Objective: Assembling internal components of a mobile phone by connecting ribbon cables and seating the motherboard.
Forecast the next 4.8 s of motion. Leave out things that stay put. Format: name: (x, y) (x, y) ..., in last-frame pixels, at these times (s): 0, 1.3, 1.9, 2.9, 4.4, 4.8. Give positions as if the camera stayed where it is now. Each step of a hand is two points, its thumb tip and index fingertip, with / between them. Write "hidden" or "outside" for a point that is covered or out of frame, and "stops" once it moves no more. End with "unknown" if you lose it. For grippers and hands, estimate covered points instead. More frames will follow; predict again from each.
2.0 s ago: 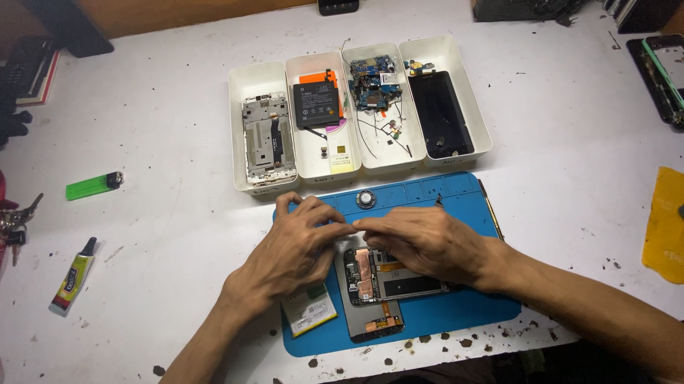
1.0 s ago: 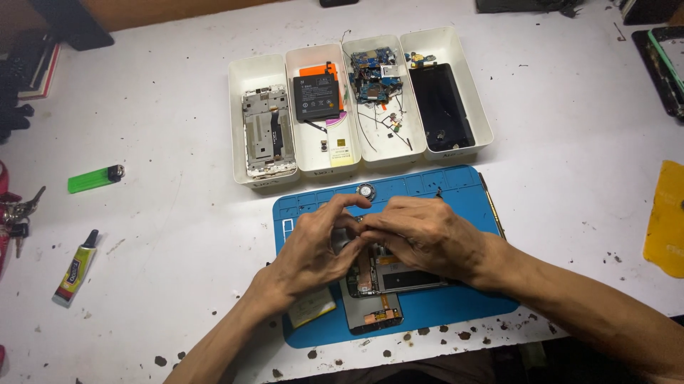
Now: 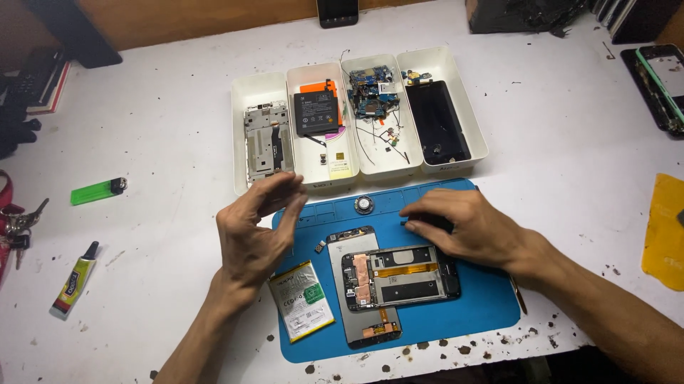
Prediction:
phone chassis with orange ribbon cable: (404, 276) (405, 269) (391, 291) (391, 298) (391, 309) (392, 304)
motherboard with copper shield: (359, 279) (371, 233) (384, 247) (384, 259) (384, 271) (383, 266)
small black screwdriver: (433, 222) (421, 204) stops
left hand: (301, 195)/(297, 175) (362, 245)/(354, 215) (376, 257)/(385, 247) (377, 260)/(366, 276) (363, 262)/(369, 259) (350, 239)/(363, 230)
right hand: (412, 222)/(401, 216) (401, 250)/(395, 248) (397, 255)/(402, 277) (394, 262)/(404, 287) (389, 277)/(399, 296) (394, 273)/(388, 286)

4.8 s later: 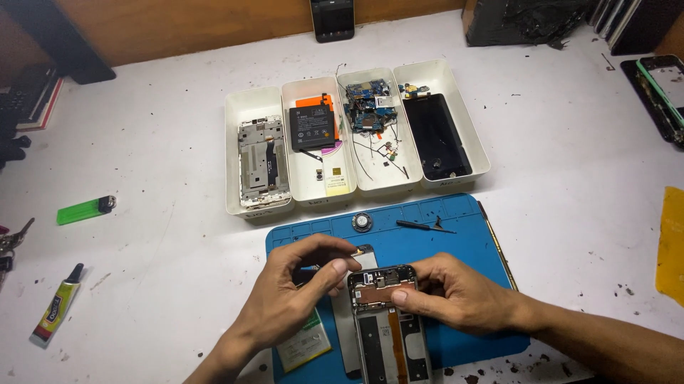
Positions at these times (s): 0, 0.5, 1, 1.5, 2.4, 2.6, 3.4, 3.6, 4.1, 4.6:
left hand: (345, 262)/(359, 252) (365, 282)/(369, 275) (359, 279)/(366, 272) (358, 279)/(365, 273) (358, 290)/(360, 262) (357, 292)/(358, 262) (309, 241)/(310, 223) (298, 240)/(315, 234) (315, 298)/(348, 278) (321, 305)/(345, 271)
right hand: (393, 297)/(387, 312) (389, 300)/(381, 312) (388, 297)/(386, 313) (388, 299)/(378, 310) (387, 295)/(378, 261) (386, 294)/(377, 259) (389, 289)/(375, 254) (402, 260)/(386, 251) (414, 274)/(389, 270) (415, 267)/(391, 256)

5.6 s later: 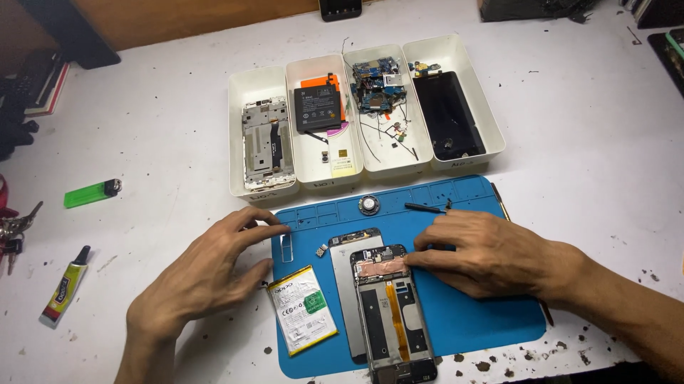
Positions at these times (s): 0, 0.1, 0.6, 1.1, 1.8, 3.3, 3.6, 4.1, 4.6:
left hand: (274, 265)/(292, 230) (280, 276)/(293, 229) (278, 271)/(295, 242) (281, 270)/(296, 239) (318, 264)/(317, 237) (356, 261)/(353, 242) (323, 240)/(341, 233) (324, 259)/(356, 248) (324, 269)/(359, 255)
right hand: (428, 267)/(403, 259) (429, 258)/(404, 249) (426, 258)/(401, 239) (426, 259)/(402, 238) (425, 261)/(402, 240) (367, 275)/(357, 260) (369, 259)/(365, 254) (364, 267)/(361, 255) (363, 267)/(360, 254)

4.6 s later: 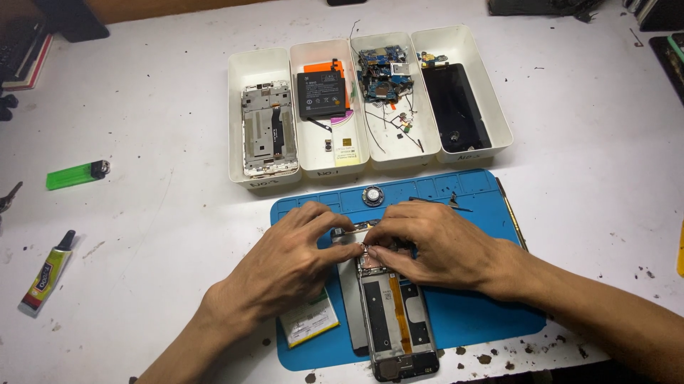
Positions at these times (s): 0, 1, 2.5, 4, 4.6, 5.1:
motherboard with copper shield: (376, 261) (376, 261) (376, 261) (383, 257) (388, 265) (390, 266)
left hand: (326, 259)/(364, 246) (349, 252)/(358, 245) (342, 252)/(365, 247) (340, 245)/(354, 229) (356, 251)/(360, 230) (365, 258)/(369, 243)
right hand: (368, 258)/(365, 245) (370, 255)/(365, 245) (369, 257)/(366, 250) (399, 257)/(378, 222) (414, 280)/(404, 247) (415, 280)/(408, 249)

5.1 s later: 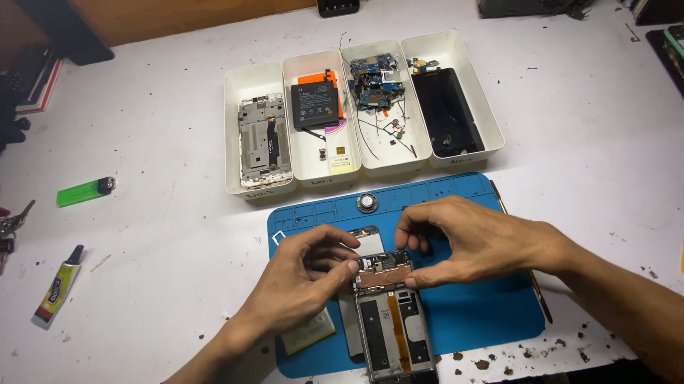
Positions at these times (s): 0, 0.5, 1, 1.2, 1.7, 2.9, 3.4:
motherboard with copper shield: (383, 272) (376, 260) stops
left hand: (357, 265)/(361, 249) (351, 254)/(360, 246) stops
right hand: (407, 286)/(401, 255) (393, 251)/(381, 243) stops

